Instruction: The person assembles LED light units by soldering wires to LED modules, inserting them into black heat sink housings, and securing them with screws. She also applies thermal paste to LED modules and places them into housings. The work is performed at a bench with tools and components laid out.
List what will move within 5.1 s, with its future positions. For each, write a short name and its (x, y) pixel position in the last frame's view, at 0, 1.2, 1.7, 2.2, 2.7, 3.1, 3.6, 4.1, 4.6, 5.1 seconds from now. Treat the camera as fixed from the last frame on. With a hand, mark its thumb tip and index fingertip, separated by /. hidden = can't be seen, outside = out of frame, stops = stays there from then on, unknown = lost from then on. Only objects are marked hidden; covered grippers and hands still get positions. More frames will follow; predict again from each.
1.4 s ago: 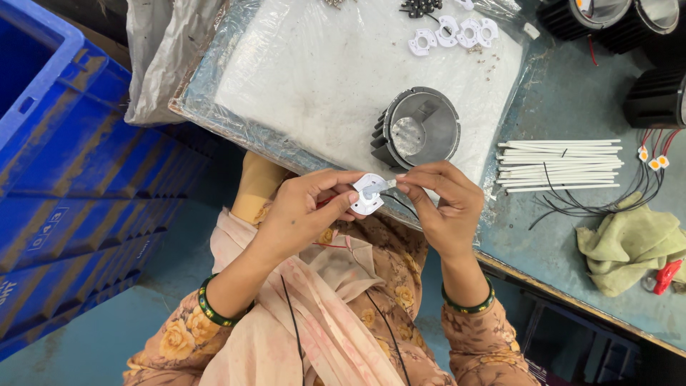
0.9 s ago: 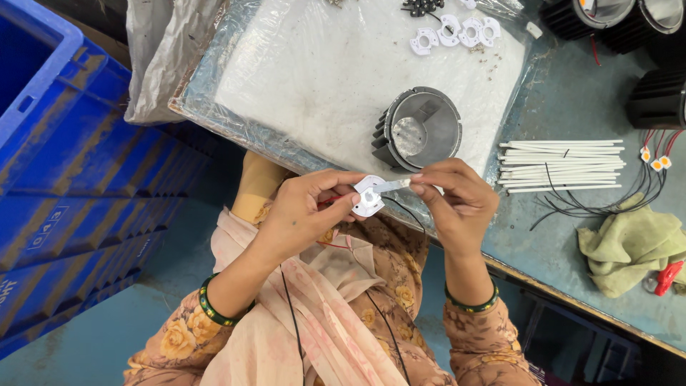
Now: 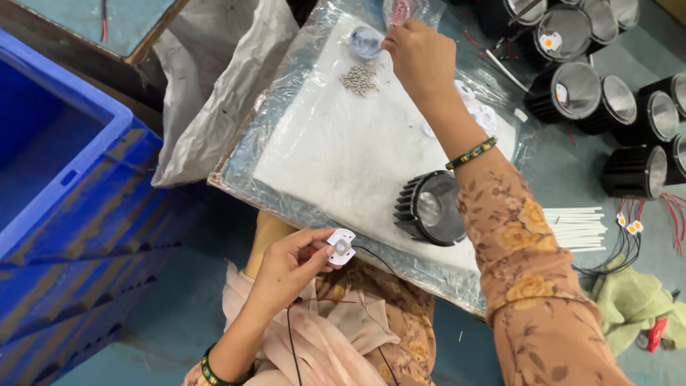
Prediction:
white LED module with red and black wires: (341, 247) (346, 242) (400, 254) (411, 268) (409, 264) (437, 259) (426, 209) (423, 210) (420, 211) (413, 222)
black round heat sink housing: (432, 208) (432, 208) (432, 208) (432, 208) (432, 208) (432, 208) (432, 208) (432, 208) (432, 208) (427, 221)
left hand: (330, 250)/(338, 232) (333, 248)/(342, 229) (387, 256)/(397, 237) (400, 273)/(412, 254) (400, 271)/(412, 251) (411, 259)/(430, 254) (407, 215)/(407, 215) (400, 212)/(399, 210) (413, 272)/(405, 217) (390, 240)/(404, 228)
right hand: (383, 42)/(390, 42) (384, 86)/(396, 59) (423, 270)/(414, 255) (430, 280)/(426, 268) (424, 268)/(417, 262) (450, 254)/(442, 247) (444, 200)/(429, 196) (437, 200)/(437, 193) (421, 254)/(451, 177) (400, 259)/(458, 215)

